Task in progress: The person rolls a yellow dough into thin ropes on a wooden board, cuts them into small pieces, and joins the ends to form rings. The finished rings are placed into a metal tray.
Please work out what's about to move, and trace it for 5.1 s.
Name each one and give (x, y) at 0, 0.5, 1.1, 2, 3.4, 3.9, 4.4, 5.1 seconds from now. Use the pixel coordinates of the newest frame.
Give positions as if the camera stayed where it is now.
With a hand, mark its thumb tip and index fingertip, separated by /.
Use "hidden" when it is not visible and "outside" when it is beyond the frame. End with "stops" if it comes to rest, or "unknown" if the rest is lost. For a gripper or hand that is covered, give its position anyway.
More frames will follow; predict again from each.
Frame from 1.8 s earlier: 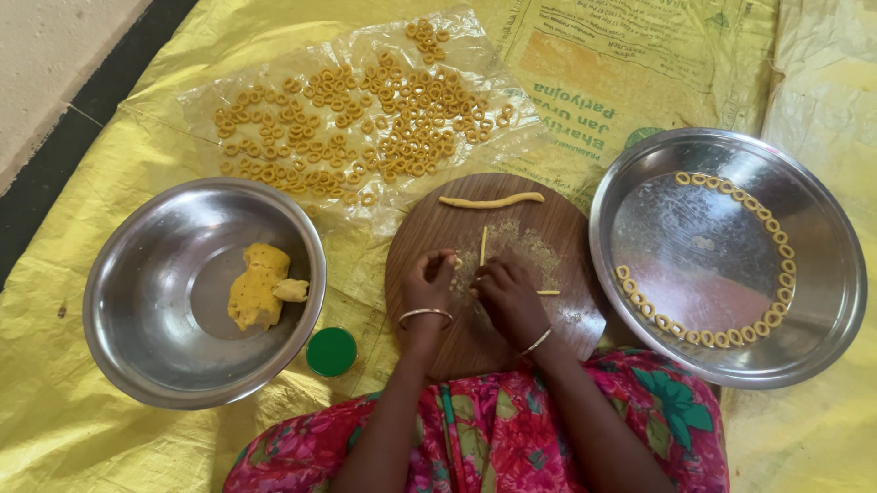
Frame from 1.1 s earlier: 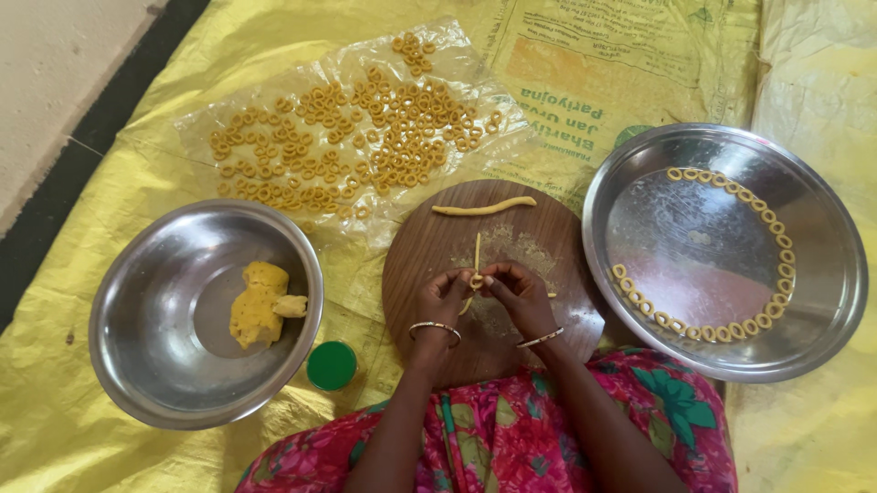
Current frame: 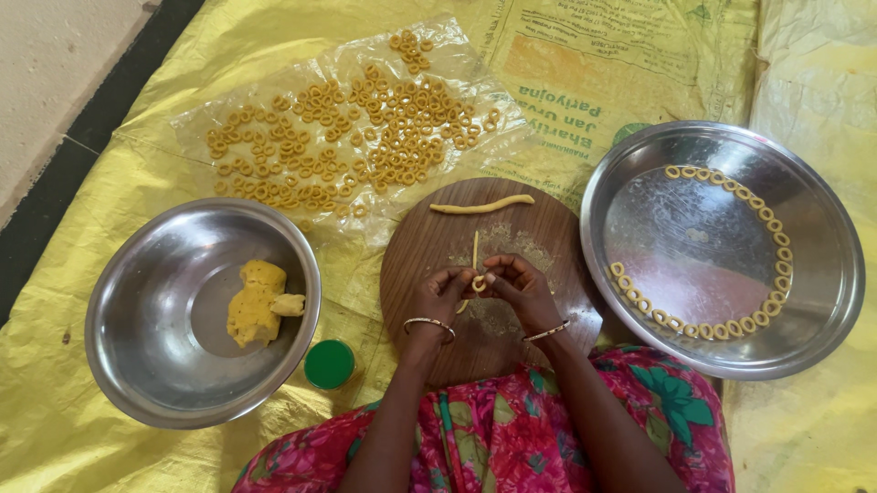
small yellow dough ring: (480, 283) (480, 287) (479, 287) (478, 285) (500, 269) (506, 259) stops
thin dough strip shaped into a ring: (476, 251) (476, 251) (476, 251) (476, 251) (476, 251) (476, 251) (467, 270) (478, 277)
left hand: (469, 274)/(473, 274) (474, 280)/(472, 272) (477, 284)/(475, 281) (469, 278)/(471, 269) (445, 270)/(443, 263) (444, 267)/(443, 262) (459, 278)/(462, 276) (469, 273)/(476, 268)
right hand: (489, 277)/(486, 266) (488, 278)/(486, 264) (488, 279)/(485, 265) (491, 276)/(486, 263) (509, 273)/(509, 263) (465, 315)/(459, 303) (486, 303)/(487, 297) (492, 280)/(491, 274)

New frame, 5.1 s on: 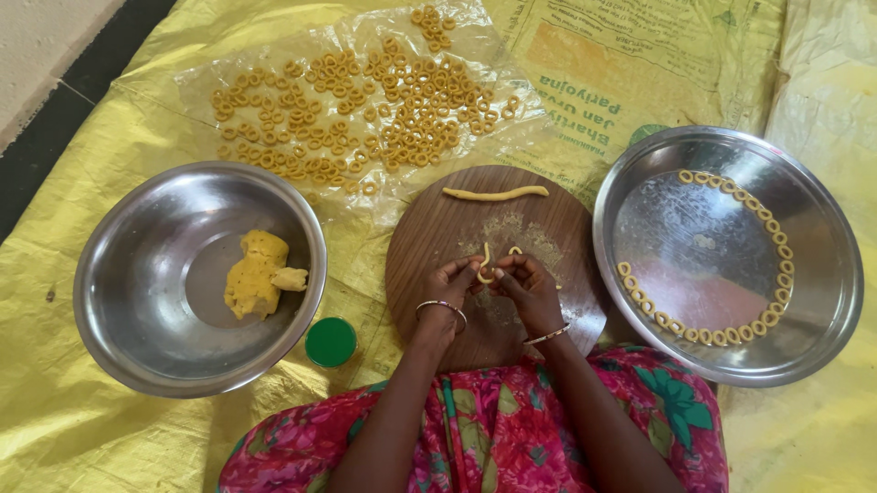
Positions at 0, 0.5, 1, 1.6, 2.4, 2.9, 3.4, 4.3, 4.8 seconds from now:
thin dough strip shaped into a ring: (484, 268) (488, 274) (487, 272) (486, 273) (485, 274) (489, 272) (486, 270) (460, 259) (470, 257)
dough offcut shaped into a ring: (477, 290) (477, 290) (477, 290) (477, 290) (477, 290) (477, 290) (477, 290) (469, 291) (490, 260)
left hand: (476, 263)/(482, 259) (483, 267)/(486, 268) (486, 276)/(485, 272) (468, 270)/(463, 262) (476, 269)/(478, 262) (481, 267)/(481, 261) (474, 262)/(478, 258) (462, 258)/(454, 250) (466, 273)/(479, 278)
right hand: (499, 272)/(498, 266) (497, 271)/(493, 271) (499, 267)/(495, 262) (487, 283)/(480, 272) (491, 271)/(487, 263) (498, 269)/(493, 261) (496, 266)/(492, 264) (477, 298)/(469, 277) (488, 272)/(491, 263)

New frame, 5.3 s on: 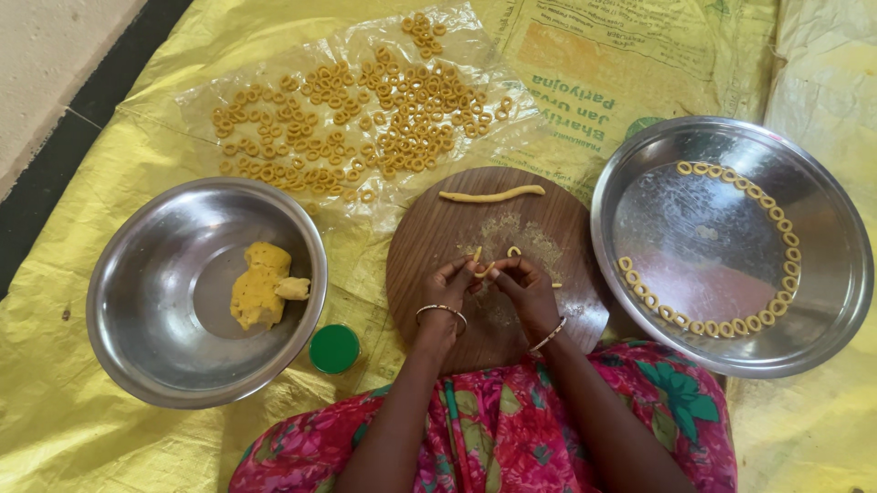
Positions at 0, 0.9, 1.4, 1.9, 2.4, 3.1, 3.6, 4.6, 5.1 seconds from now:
thin dough strip shaped into a ring: (474, 256) (474, 256) (473, 258) (471, 260) (479, 272) (486, 272) (482, 275) (495, 278) (486, 266)
dough offcut shaped into a ring: (481, 270) (482, 269) (486, 270) hidden hidden hidden hidden (535, 273) (648, 252)
left hand: (471, 264)/(474, 258) (477, 266)/(477, 263) (482, 271)/(477, 264) (461, 260)/(461, 255) (473, 265)/(476, 260) (480, 267)/(476, 256) (474, 265)/(473, 258) (501, 291)/(498, 269) (494, 288)/(493, 271)
right hand: (495, 273)/(495, 267) (491, 271)/(489, 262) (487, 273)/(486, 262) (497, 268)/(495, 260) (488, 273)/(485, 265) (497, 270)/(491, 263) (494, 272)/(488, 266) (546, 282)/(549, 271) (651, 258)/(658, 254)

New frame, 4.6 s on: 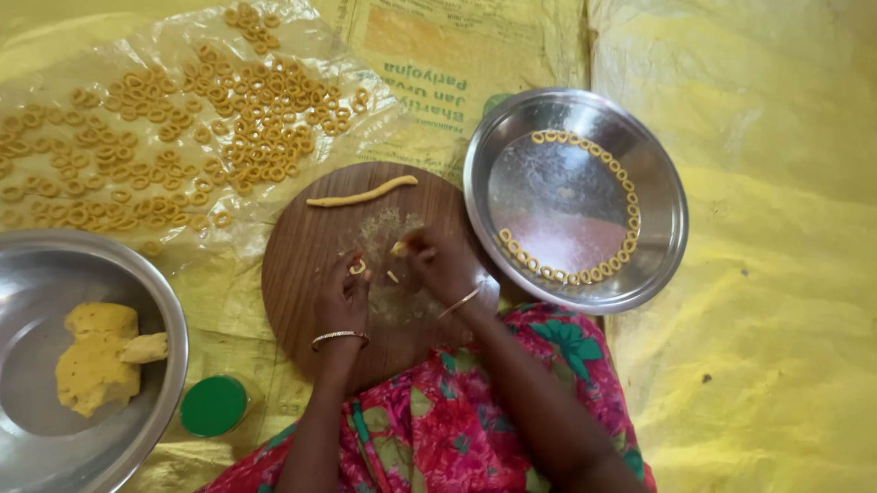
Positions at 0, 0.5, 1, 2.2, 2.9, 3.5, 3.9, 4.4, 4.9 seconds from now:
small yellow dough ring: (377, 236) (377, 236) (377, 236) (377, 236) (483, 184) (482, 203) (481, 204) (481, 191) (481, 191)
dough offcut shaped into a ring: (399, 248) (500, 195) (494, 205) stops
left hand: (368, 277)/(359, 255) (360, 277)/(355, 259) (360, 278)/(355, 262) (360, 282)/(354, 265) (359, 281)/(352, 265) (363, 280)/(356, 264) (363, 280)/(356, 264) (328, 278)/(321, 262) (330, 280)/(321, 264)
right hand: (413, 253)/(413, 242) (504, 201)/(510, 195) (496, 206)/(499, 202) (437, 218)/(435, 215) (464, 180)/(467, 176) (486, 198)/(491, 197) (488, 201)/(489, 198) (420, 211)/(411, 207) (349, 260)/(349, 250)

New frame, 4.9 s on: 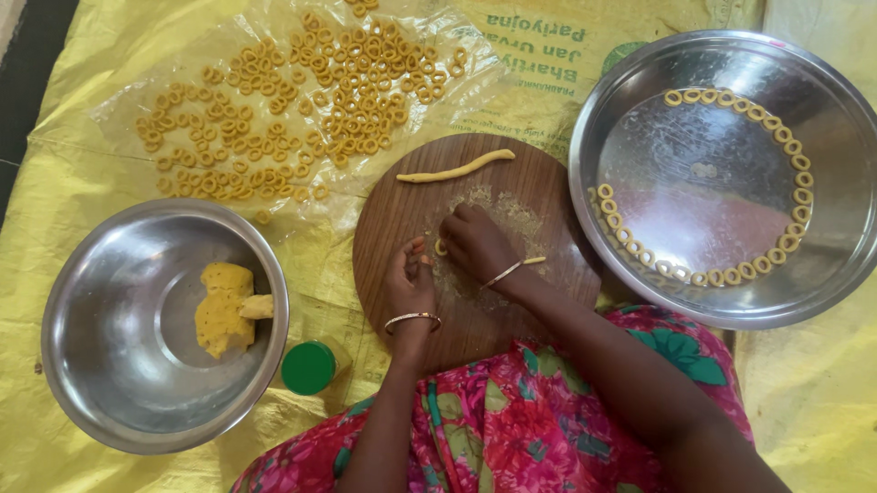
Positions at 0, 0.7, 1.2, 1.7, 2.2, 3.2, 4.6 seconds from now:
thin dough strip shaped into a ring: (441, 246) (448, 236) (449, 234) (457, 242) (612, 166) (610, 167) (587, 178)
tiny yellow dough piece: (484, 260) (484, 260) (484, 260) (484, 260) (484, 260) (484, 260) (464, 245)
left hand: (427, 257)/(420, 240) (447, 246)/(446, 239) (445, 245)/(447, 237) (454, 250)/(453, 240) (459, 261)/(448, 237) (458, 256)/(451, 237) (447, 236)/(442, 219)
right hand: (446, 241)/(448, 232) (462, 236)/(458, 231) (462, 237)/(461, 231) (462, 240)/(460, 233) (617, 159)/(620, 156) (619, 164)/(619, 160) (477, 246)/(476, 238)

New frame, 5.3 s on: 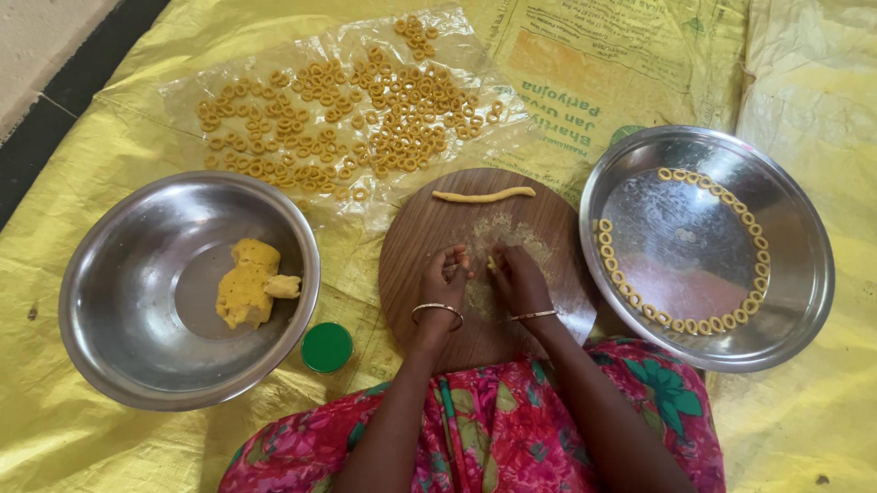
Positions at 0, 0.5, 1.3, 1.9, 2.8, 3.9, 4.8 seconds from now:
short yellow dough strip: (492, 263) (503, 270) (517, 265) (507, 270) (505, 269) (504, 259) (507, 266)
right hand: (494, 272)/(494, 253) (494, 311)/(493, 274) (491, 314)/(502, 271) (481, 306)/(495, 266) (481, 313)/(500, 268) (480, 291)/(491, 250) (488, 304)/(506, 261)

